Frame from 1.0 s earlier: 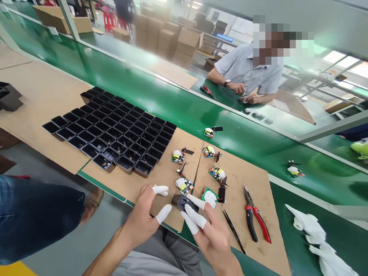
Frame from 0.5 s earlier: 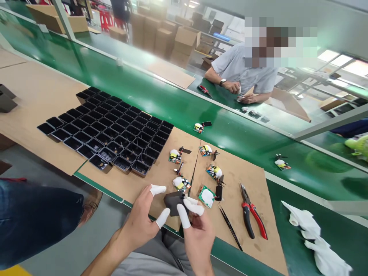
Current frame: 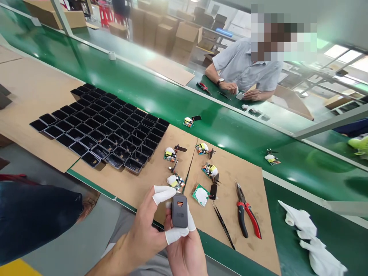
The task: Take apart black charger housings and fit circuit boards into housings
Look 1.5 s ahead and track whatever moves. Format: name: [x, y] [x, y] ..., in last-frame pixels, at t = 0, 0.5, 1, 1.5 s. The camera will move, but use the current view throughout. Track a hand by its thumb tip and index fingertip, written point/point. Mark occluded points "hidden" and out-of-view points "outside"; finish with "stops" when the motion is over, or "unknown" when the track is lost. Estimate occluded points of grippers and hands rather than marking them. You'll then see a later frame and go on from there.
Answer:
black charger with orange USB port: [179, 211] [180, 219] [176, 221] [160, 213]
left hand: [181, 224]/[175, 193] [181, 233]/[177, 201] [178, 231]/[175, 203] [169, 224]/[162, 198]
right hand: [184, 207]/[176, 201] [184, 209]/[170, 202] [180, 209]/[163, 205] [217, 223]/[219, 214]

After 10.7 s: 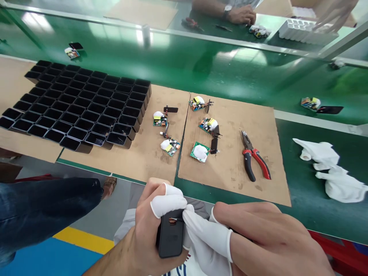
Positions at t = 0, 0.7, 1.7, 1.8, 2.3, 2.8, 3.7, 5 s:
black charger with orange USB port: [170, 234] [170, 235] [166, 222] [160, 209] [161, 188] [157, 174] [155, 169] [156, 182]
black tweezers: [207, 223] [206, 224] [202, 215] [212, 222] [202, 179] [195, 171] [199, 174] [201, 173]
left hand: [183, 227]/[191, 209] [181, 226]/[190, 209] [182, 212]/[180, 199] [176, 196]/[171, 191] [180, 177]/[169, 173] [177, 166]/[164, 162] [158, 175]/[145, 164] [173, 181]/[166, 174]
right hand: [202, 225]/[220, 260] [209, 223]/[224, 260] [214, 213]/[227, 256] [214, 209]/[217, 236] [192, 175]/[186, 168] [191, 167]/[186, 162] [153, 184]/[164, 160] [198, 171]/[195, 169]

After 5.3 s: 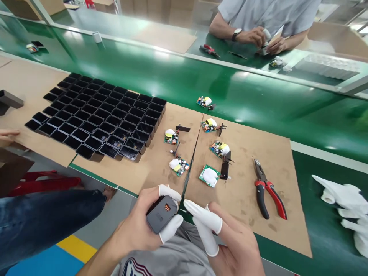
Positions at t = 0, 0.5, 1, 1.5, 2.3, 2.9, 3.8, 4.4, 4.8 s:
black charger with orange USB port: [162, 214] [159, 225] [159, 227] [159, 226] [164, 218] [165, 215] [156, 206] [162, 211] [163, 212]
black tweezers: [204, 224] [191, 229] [190, 230] [193, 230] [194, 222] [195, 220] [208, 205] [203, 220] [195, 218]
left hand: [175, 217]/[175, 200] [168, 224]/[176, 201] [169, 224]/[176, 200] [168, 223]/[175, 208] [170, 217]/[177, 206] [172, 215]/[177, 206] [175, 205]/[170, 200] [174, 211]/[176, 205] [172, 211]/[179, 200]
right hand: [204, 223]/[187, 217] [188, 217]/[193, 249] [184, 219]/[190, 253] [188, 217]/[202, 258] [192, 219]/[201, 241] [196, 218]/[208, 234] [198, 197]/[195, 192] [199, 209]/[201, 234] [193, 207]/[201, 241]

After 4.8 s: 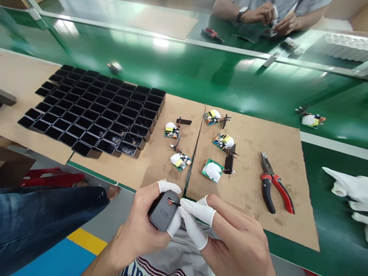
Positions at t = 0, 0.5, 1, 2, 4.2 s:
black charger with orange USB port: [164, 211] [164, 211] [165, 212] [169, 210] [180, 214]
black tweezers: [198, 219] [198, 218] [198, 218] [197, 215] [205, 185]
left hand: [173, 209]/[180, 199] [173, 210]/[181, 198] [174, 212]/[181, 204] [175, 214]/[179, 205] [196, 212]/[181, 190]
right hand: [196, 205]/[205, 241] [197, 206]/[205, 241] [202, 208]/[208, 245] [211, 220]/[211, 244] [198, 214]/[178, 204]

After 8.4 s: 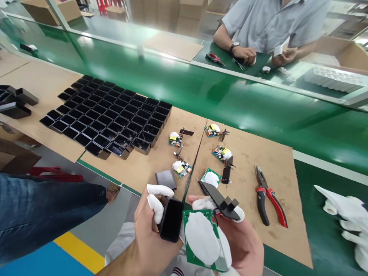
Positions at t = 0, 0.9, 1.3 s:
green circuit board with black plug cover: [203, 238] [177, 228] [174, 224]
left hand: [175, 207]/[169, 212] [170, 210]/[170, 219] [164, 201]/[165, 221]
right hand: [214, 261]/[210, 208] outside/[193, 207] [163, 268]/[184, 206]

